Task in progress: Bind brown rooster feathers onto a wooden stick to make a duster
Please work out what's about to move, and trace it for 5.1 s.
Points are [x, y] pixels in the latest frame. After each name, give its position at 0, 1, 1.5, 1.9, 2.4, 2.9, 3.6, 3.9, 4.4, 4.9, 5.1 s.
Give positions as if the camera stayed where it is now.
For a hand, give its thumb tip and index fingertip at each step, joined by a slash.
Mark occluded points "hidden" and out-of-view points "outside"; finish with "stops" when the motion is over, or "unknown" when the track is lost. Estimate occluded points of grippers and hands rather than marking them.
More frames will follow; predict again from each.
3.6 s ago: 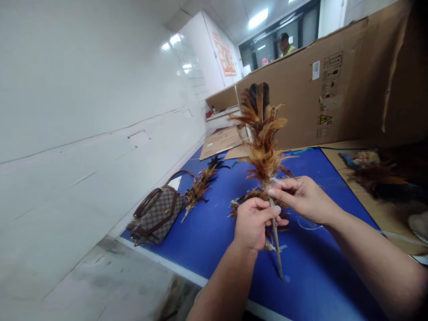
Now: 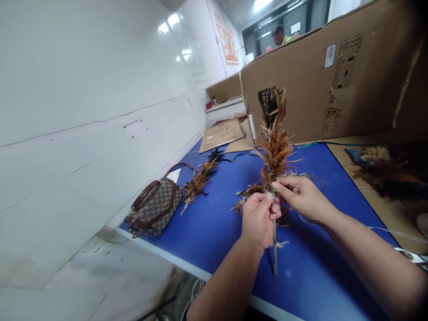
feather duster on wooden stick: [274, 171] [269, 169] [265, 168] [265, 165] [264, 169] [264, 168] [258, 170] [255, 170] [235, 172] [219, 173] [225, 172]
golden feather tuft: [266, 237] [266, 237] [266, 237] [266, 237] [266, 237] [266, 237] [266, 237] [266, 237] [266, 237] [255, 234] [243, 223]
thin translucent binding string: [308, 222] hidden hidden hidden hidden hidden [328, 210] [326, 211] [318, 215] [311, 215] [311, 215]
left hand: [274, 193]/[269, 201] [270, 193]/[268, 200] [268, 189]/[268, 195] [270, 191]/[266, 197] [272, 196]/[269, 195] [270, 195]/[272, 202] [268, 193]/[268, 200] [263, 194]/[264, 199] [244, 194]/[246, 196] [228, 193]/[230, 195] [231, 194]/[235, 198]
right hand: [269, 187]/[275, 198] [269, 188]/[273, 199] [267, 184]/[272, 199] [266, 189]/[275, 206] [269, 186]/[277, 204] [269, 187]/[274, 205] [268, 190]/[269, 197] [264, 189]/[268, 192] [255, 201]/[259, 205] [270, 242]/[271, 243] [261, 231]/[268, 238]

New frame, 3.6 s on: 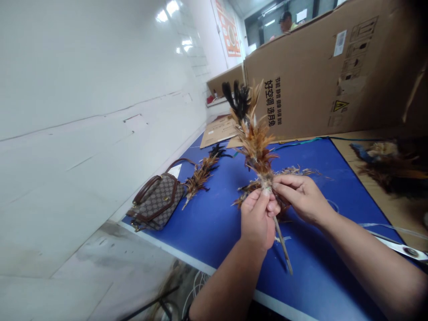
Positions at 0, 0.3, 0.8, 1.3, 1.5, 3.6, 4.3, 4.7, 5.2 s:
feather duster on wooden stick: [261, 165] [258, 165] [237, 168] [221, 169] [226, 168] [257, 168] [251, 169] [255, 161] [270, 153]
golden feather tuft: hidden hidden [267, 233] [261, 231] [253, 219] [254, 182] [248, 180] [250, 178] hidden
thin translucent binding string: [333, 207] [331, 208] [322, 212] [315, 211] [315, 211] [315, 211] [321, 216] [320, 216] [324, 218]
left hand: [271, 189]/[271, 196] [266, 189]/[267, 195] [247, 190]/[248, 191] [229, 188]/[232, 190] [233, 190]/[236, 193] [260, 195]/[263, 199] [256, 193]/[256, 204] [254, 193]/[260, 194] [257, 200]/[260, 189]
right hand: [271, 186]/[272, 193] [267, 185]/[271, 188] [257, 196]/[261, 201] [272, 238]/[273, 239] [263, 226]/[270, 233] [268, 197]/[260, 192] [259, 195]/[259, 195] [258, 195]/[257, 198] [262, 192]/[261, 196]

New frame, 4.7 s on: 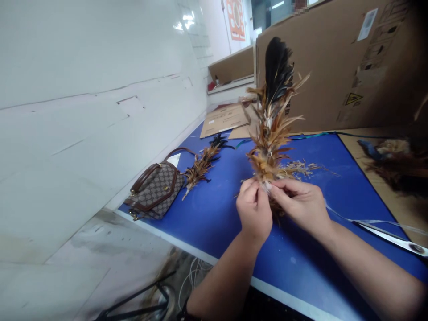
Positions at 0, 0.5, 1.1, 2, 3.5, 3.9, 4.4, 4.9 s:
feather duster on wooden stick: [267, 152] [287, 144] [292, 154] [279, 166] [280, 150] [286, 148] [295, 137] [286, 148]
thin translucent binding string: [334, 212] [339, 215] [340, 215] hidden hidden hidden [317, 213] [314, 213]
left hand: [265, 186]/[272, 187] [269, 193]/[273, 182] [275, 200]/[278, 184] [276, 190]/[276, 198] [280, 182]/[283, 192] [281, 184]/[283, 192] [292, 189]/[300, 193] [298, 200]/[297, 203]
right hand: [269, 188]/[268, 191] [274, 185]/[272, 189] [272, 183]/[270, 190] [278, 191]/[279, 203] [277, 181]/[279, 196] [281, 181]/[281, 198] [300, 172]/[298, 185] [298, 176]/[298, 190]

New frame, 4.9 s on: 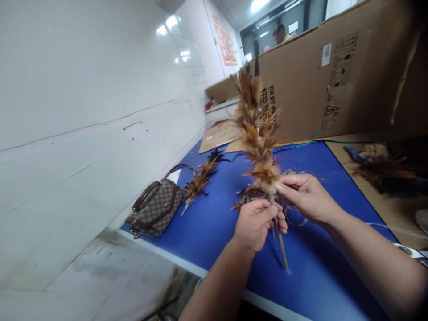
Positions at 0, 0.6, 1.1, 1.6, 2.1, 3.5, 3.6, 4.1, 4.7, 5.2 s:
feather duster on wooden stick: [264, 160] [261, 160] [266, 156] [266, 156] [274, 149] [288, 149] [283, 152] [277, 158] [272, 155] [270, 156]
reddish-brown feather tuft: hidden hidden hidden hidden hidden [243, 173] [259, 177] [266, 182] [262, 185] [259, 184]
thin translucent binding string: [296, 218] [295, 221] [295, 223] [299, 221] [294, 220] [300, 207] [297, 207] [294, 211] [291, 212] [291, 213]
left hand: [278, 207]/[280, 210] [286, 203]/[273, 211] [283, 204]/[268, 209] [283, 209]/[285, 214] [286, 205]/[270, 210] [250, 184]/[247, 187] [263, 189]/[259, 190] [277, 193]/[272, 197] [275, 196]/[271, 201] [269, 192]/[269, 196]
right hand: [273, 185]/[278, 198] [271, 187]/[280, 198] [267, 190]/[280, 201] [273, 187]/[280, 199] [268, 189]/[278, 202] [282, 172]/[285, 184] [278, 175]/[285, 188] [274, 179]/[284, 193] [269, 183]/[279, 197] [266, 183]/[273, 196]

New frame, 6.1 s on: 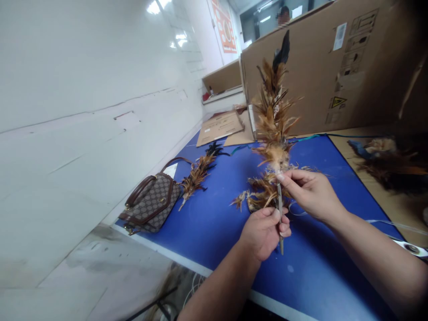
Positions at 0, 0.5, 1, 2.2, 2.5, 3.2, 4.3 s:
feather duster on wooden stick: [276, 144] [280, 141] [278, 143] [273, 144] [273, 146] [273, 150] [273, 155]
left hand: [283, 212]/[285, 213] [279, 208]/[273, 213] [284, 215]/[283, 216] [267, 187]/[268, 187] [268, 188]/[268, 189] [275, 191]/[270, 194] [275, 193]/[273, 196]
right hand: [277, 176]/[279, 187] [275, 180]/[277, 189] [276, 179]/[273, 184] [272, 185]/[272, 195] [272, 185]/[274, 197] [271, 188]/[275, 200] [271, 186]/[279, 200]

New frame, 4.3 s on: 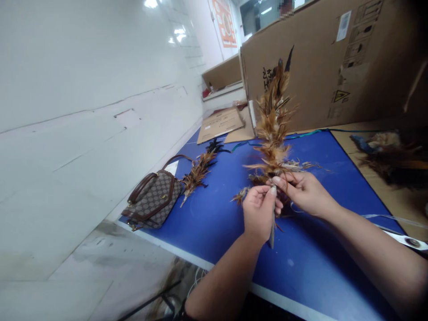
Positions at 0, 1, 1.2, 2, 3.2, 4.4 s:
feather duster on wooden stick: [274, 150] [270, 150] [265, 150] [271, 142] [289, 129] [288, 130]
thin translucent binding string: hidden [296, 209] [294, 210] hidden [303, 205] [308, 208]
left hand: [276, 188]/[274, 192] [276, 191]/[280, 197] [273, 187]/[276, 199] [268, 188]/[277, 187] [237, 190]/[245, 188] [249, 189]/[252, 191]
right hand: [272, 181]/[279, 196] [271, 185]/[278, 198] [269, 181]/[276, 193] [270, 182]/[273, 193] [283, 168]/[289, 182] [282, 169]/[288, 183]

